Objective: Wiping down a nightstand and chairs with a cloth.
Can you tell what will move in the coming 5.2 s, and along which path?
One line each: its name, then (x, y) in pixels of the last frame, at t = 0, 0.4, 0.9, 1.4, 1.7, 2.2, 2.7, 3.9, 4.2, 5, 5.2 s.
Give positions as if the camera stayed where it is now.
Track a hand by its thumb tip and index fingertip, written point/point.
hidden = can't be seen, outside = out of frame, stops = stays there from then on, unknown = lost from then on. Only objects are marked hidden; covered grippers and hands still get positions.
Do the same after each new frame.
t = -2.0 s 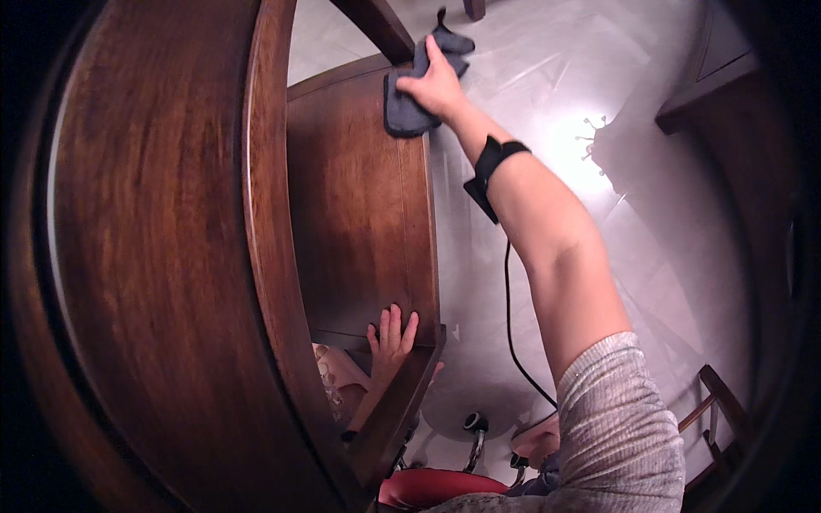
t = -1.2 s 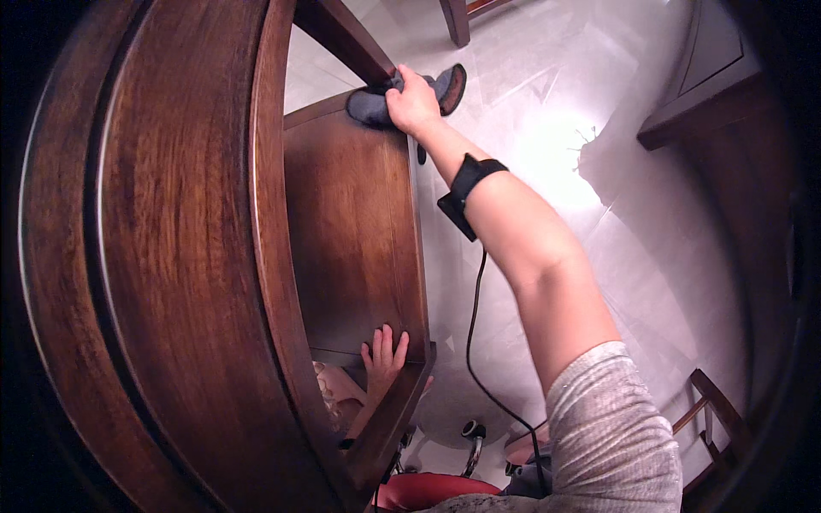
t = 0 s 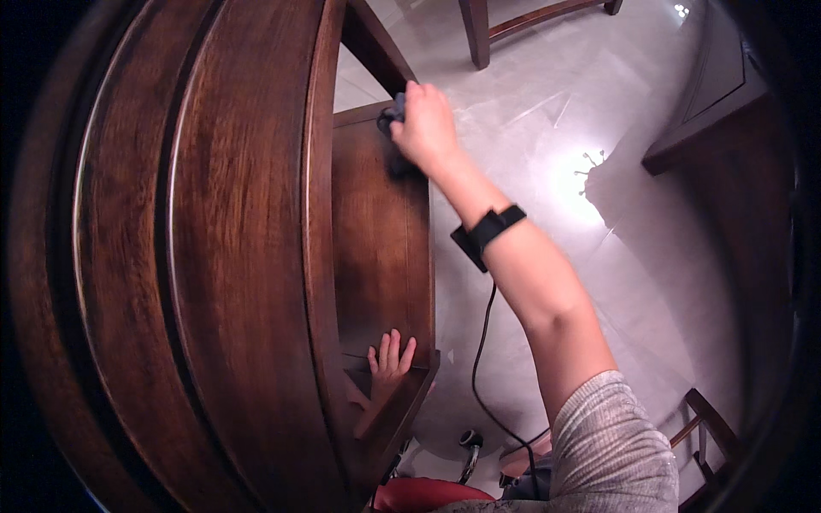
dark gray and brown cleaning cloth: (395, 128) (369, 135) (339, 269) (361, 303) (390, 207) (588, 347) (647, 480) outside hidden hidden hidden
left hand: (434, 381)/(410, 341) (437, 382)/(414, 341) (430, 376)/(410, 342) (435, 378)/(409, 336) (438, 371)/(413, 326) (424, 355)/(406, 309) (464, 398)/(443, 359) outside outside unknown
right hand: (399, 128)/(404, 101) (353, 177)/(350, 137) (342, 269)/(327, 248) (389, 312)/(369, 302) (428, 256)/(409, 237) (590, 336)/(596, 308) (638, 487)/(659, 479) unknown

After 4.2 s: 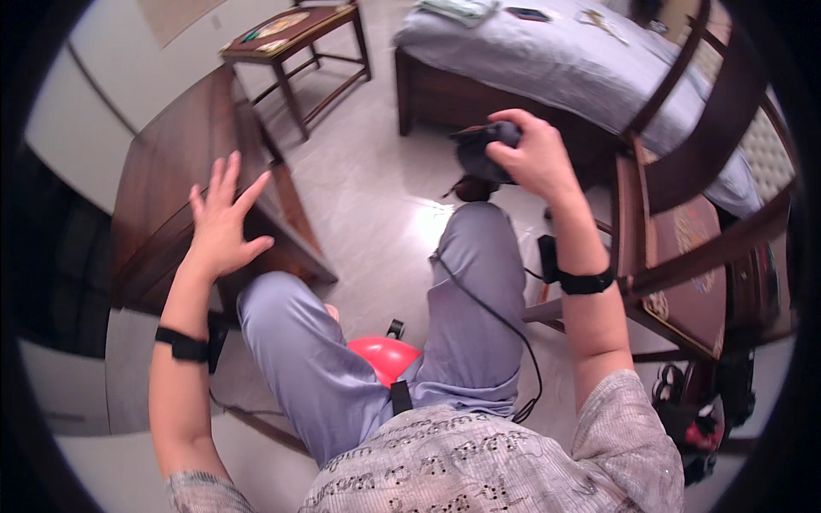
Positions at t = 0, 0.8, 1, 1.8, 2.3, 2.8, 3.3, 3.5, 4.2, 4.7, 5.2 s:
dark gray and brown cleaning cloth: (482, 156) (474, 167) (439, 164) (494, 174) (571, 218) (468, 59) (651, 340) (631, 355) (585, 275) (548, 207) (689, 431)
wooden chair with embroidered cushion: (667, 250) (667, 250) (667, 250) (667, 250) (667, 250) (667, 250) (667, 250) (667, 250) (672, 235) (652, 222) (671, 240)
left hand: (261, 246)/(265, 176) (290, 214)/(306, 156) (309, 206)/(321, 152) (423, 182)/(434, 151) (459, 187)/(480, 152) (424, 190)/(449, 152) (559, 256)/(579, 234) (640, 306)/(661, 259) (667, 240)/(676, 185) (595, 150)/(600, 113) (558, 196)/(548, 122)
right hand: (494, 147)/(497, 122) (473, 180)/(483, 163) (447, 179)/(454, 161) (501, 185)/(500, 167) (584, 212)/(582, 186) (474, 36)/(484, 19) (676, 349)/(688, 315) (654, 341)/(685, 319) (604, 240)/(627, 222) (560, 213)/(587, 196) (694, 453)/(721, 441)

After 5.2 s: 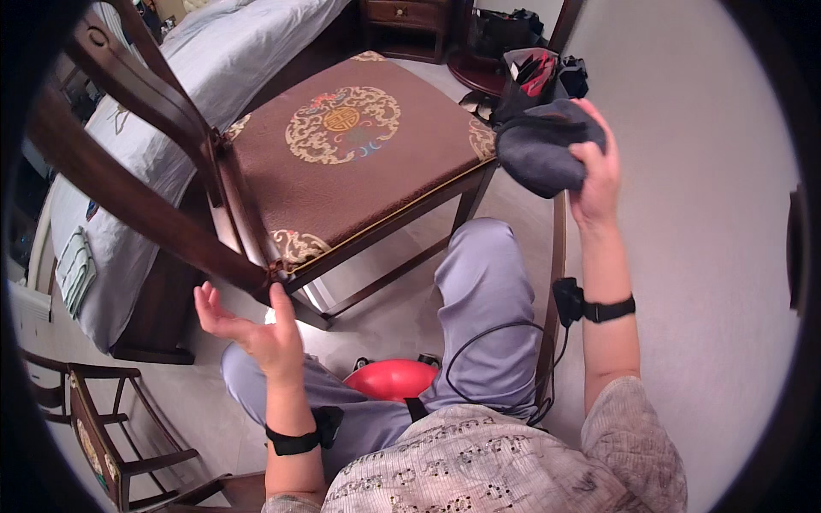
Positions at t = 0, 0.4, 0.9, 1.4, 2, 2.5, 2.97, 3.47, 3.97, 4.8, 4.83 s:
dark gray and brown cleaning cloth: (544, 147) (507, 182) (502, 205) (476, 250) (449, 267) (336, 366) (347, 328) (346, 314) (379, 307) (436, 178) (434, 182)
wooden chair with embroidered cushion: (333, 147) (346, 137) (335, 146) (341, 143) (339, 147) (312, 187) (326, 216) stops
left hand: (266, 282)/(193, 287) (221, 247)/(212, 249) (215, 244)/(207, 245) (181, 206)/(176, 207) (171, 183)/(167, 185) (205, 245)/(177, 236) (301, 321)/(256, 298) (328, 352)/(298, 340) (344, 331)/(313, 321) (385, 277)/(370, 239) (380, 275)/(366, 238)
right hand: (571, 147)/(572, 105) (518, 152)/(493, 153) (496, 183)/(483, 173) (483, 227)/(464, 226) (447, 261)/(433, 251) (339, 360)/(331, 330) (348, 339)/(344, 313) (346, 333)/(348, 318) (365, 302)/(362, 297) (430, 161)/(429, 152) (426, 162)/(426, 153)

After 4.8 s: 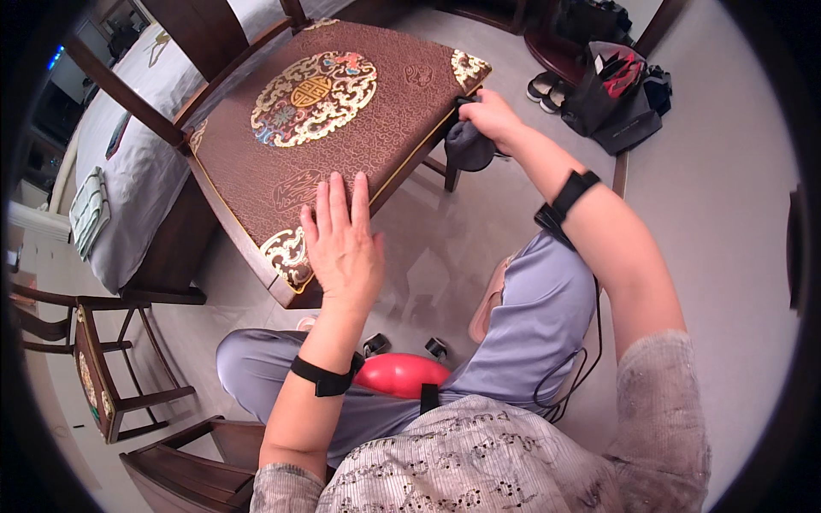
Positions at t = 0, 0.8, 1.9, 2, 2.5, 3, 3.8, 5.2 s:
dark gray and brown cleaning cloth: (468, 141) (465, 144) (448, 200) (454, 206) (416, 206) (379, 188) (363, 140) (447, 201)
wooden chair with embroidered cushion: (312, 106) (312, 106) (338, 118) (338, 122) (306, 139) (270, 127) stops
left hand: (368, 233)/(352, 178) (368, 243)/(353, 195) (461, 178)/(454, 157) (462, 191)/(454, 167) (464, 211)/(455, 186) (462, 216)/(456, 192) (454, 215)/(443, 195) (461, 223)/(447, 201)
right hand: (459, 114)/(463, 107) (458, 129)/(461, 106) (446, 227)/(441, 206) (457, 221)/(454, 197) (416, 223)/(413, 207) (367, 181)/(375, 172) (344, 150)/(349, 142) (452, 223)/(441, 206)

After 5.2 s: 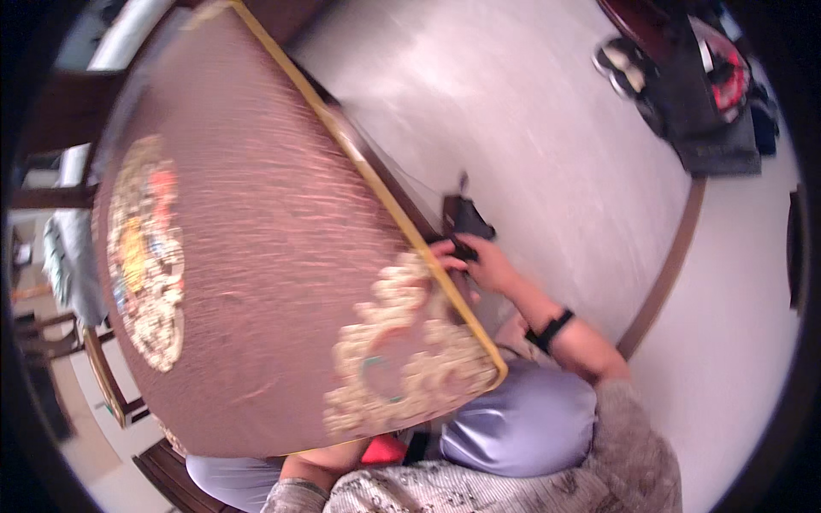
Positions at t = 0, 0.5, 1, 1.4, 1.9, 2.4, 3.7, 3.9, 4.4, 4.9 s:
dark gray and brown cleaning cloth: (464, 224) (574, 259) (537, 381) outside (65, 407) (92, 366) hidden hidden (61, 103) hidden
wooden chair with embroidered cushion: (167, 250) (167, 250) (167, 250) (167, 250) (167, 250) (167, 250) (167, 250) (167, 250) (167, 250) (188, 186)
left hand: (472, 304)/(456, 276) (457, 352)/(445, 304) (267, 448)/(206, 401) outside/(124, 431) (76, 394)/(52, 358) (118, 422)/(96, 346) (156, 358)/(127, 290) (170, 373)/(137, 297) (117, 284)/(113, 212) (61, 112)/(96, 71)
right hand: (467, 257)/(455, 231) (597, 250)/(589, 216) (580, 386)/(590, 328) unknown

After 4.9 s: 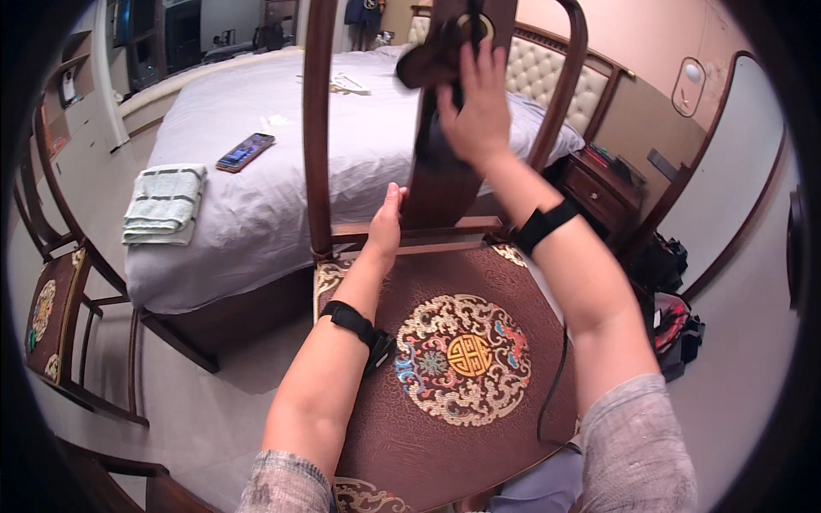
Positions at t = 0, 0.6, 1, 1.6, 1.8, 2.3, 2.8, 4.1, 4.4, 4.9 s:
dark gray and brown cleaning cloth: (444, 87) (486, 114) (461, 242) (461, 243) (497, 230) (467, 67) (456, 71) (548, 59) (532, 163) (525, 192)
left hand: (395, 181)/(411, 185) (377, 186)/(418, 185) (373, 198)/(398, 190) (380, 204)/(396, 200) (388, 205)/(400, 199) (385, 203)/(407, 197) (383, 208)/(407, 200) (390, 206)/(400, 203) (392, 205)/(405, 202) (397, 212)/(405, 201)
right hand: (442, 87)/(469, 48) (482, 93)/(520, 82) (461, 232)/(471, 219) (479, 243)/(481, 218) (504, 249)/(507, 241) (466, 19)/outside (469, 86)/(481, 53) (554, 49)/(569, 59) (529, 156)/(534, 151) (520, 182)/(526, 170)

